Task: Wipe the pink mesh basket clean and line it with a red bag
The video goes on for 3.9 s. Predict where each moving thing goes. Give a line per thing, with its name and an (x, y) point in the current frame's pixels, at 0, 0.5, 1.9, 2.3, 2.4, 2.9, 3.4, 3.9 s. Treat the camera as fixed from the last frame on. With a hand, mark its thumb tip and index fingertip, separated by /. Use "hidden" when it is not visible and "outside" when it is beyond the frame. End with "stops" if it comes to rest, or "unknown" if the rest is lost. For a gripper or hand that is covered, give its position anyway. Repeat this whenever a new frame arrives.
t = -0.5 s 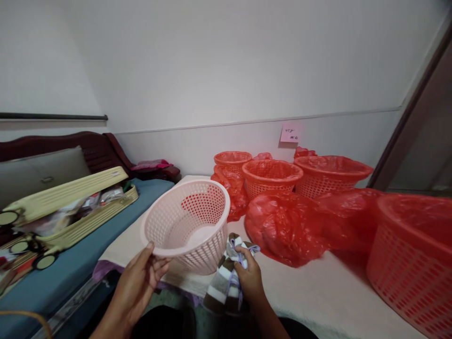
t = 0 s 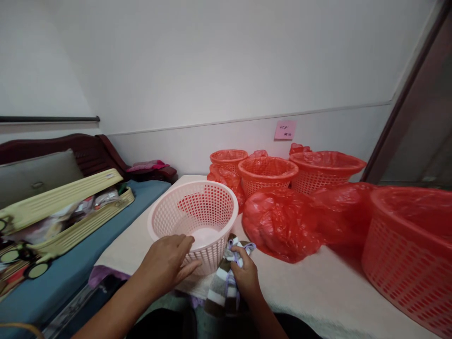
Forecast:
pink mesh basket: (195, 224) (182, 230) hidden (161, 244) (170, 242) (182, 229) (172, 224) (181, 215)
striped cloth: (227, 275) (235, 251) (220, 282) (233, 263) (235, 264) (229, 264) (231, 265) (236, 265)
left hand: (196, 259)/(194, 245) (169, 263)/(167, 271) unknown
right hand: (234, 262)/(230, 250) (232, 260)/(227, 246) (225, 274)/(219, 248) (243, 251)/(244, 235) (248, 252)/(248, 237) (240, 262)/(232, 251) (240, 251)/(236, 246) (233, 265)/(229, 260)

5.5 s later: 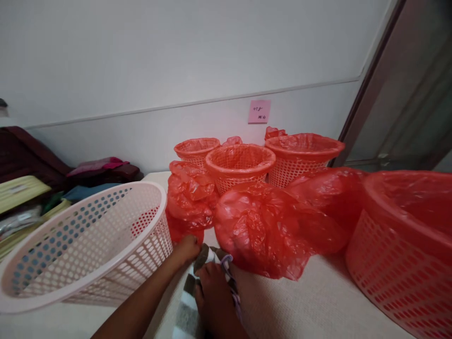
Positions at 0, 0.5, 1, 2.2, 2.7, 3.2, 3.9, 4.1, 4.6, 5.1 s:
striped cloth: (203, 282) (203, 282) (203, 282) (203, 282) (203, 300) (207, 323) (316, 319) (319, 327) (320, 326) (325, 322)
folded red plastic bag: (184, 232) (186, 224) (184, 218) (193, 224) (177, 266) (178, 274) (169, 298) (183, 289) (193, 295) (193, 295)
left hand: (203, 242)/(199, 246) (199, 227)/(196, 227) (203, 215)/(198, 213) (215, 254)/(222, 259) (172, 332)/(178, 317) (180, 334)/(184, 320) outside outside/(197, 333) outside/(215, 332) outside/(215, 334)
right hand: (200, 286)/(195, 281) (201, 285)/(194, 280) (203, 283)/(196, 277) (194, 276)/(194, 264) (202, 285)/(206, 261) (228, 291)/(218, 282) (331, 306)/(328, 288) (331, 308)/(329, 291) (330, 307)/(328, 290) (338, 303)/(329, 284)

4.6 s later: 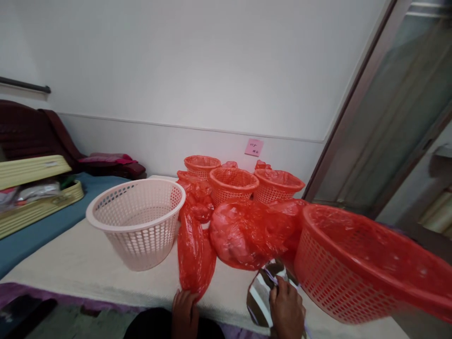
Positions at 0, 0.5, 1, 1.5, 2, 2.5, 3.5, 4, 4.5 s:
right hand: (278, 286)/(279, 278) (283, 285)/(281, 274) (266, 284)/(268, 275) (224, 252)/(220, 248) (233, 281)/(225, 276) (231, 290)/(223, 281) (231, 290)/(224, 278) unknown

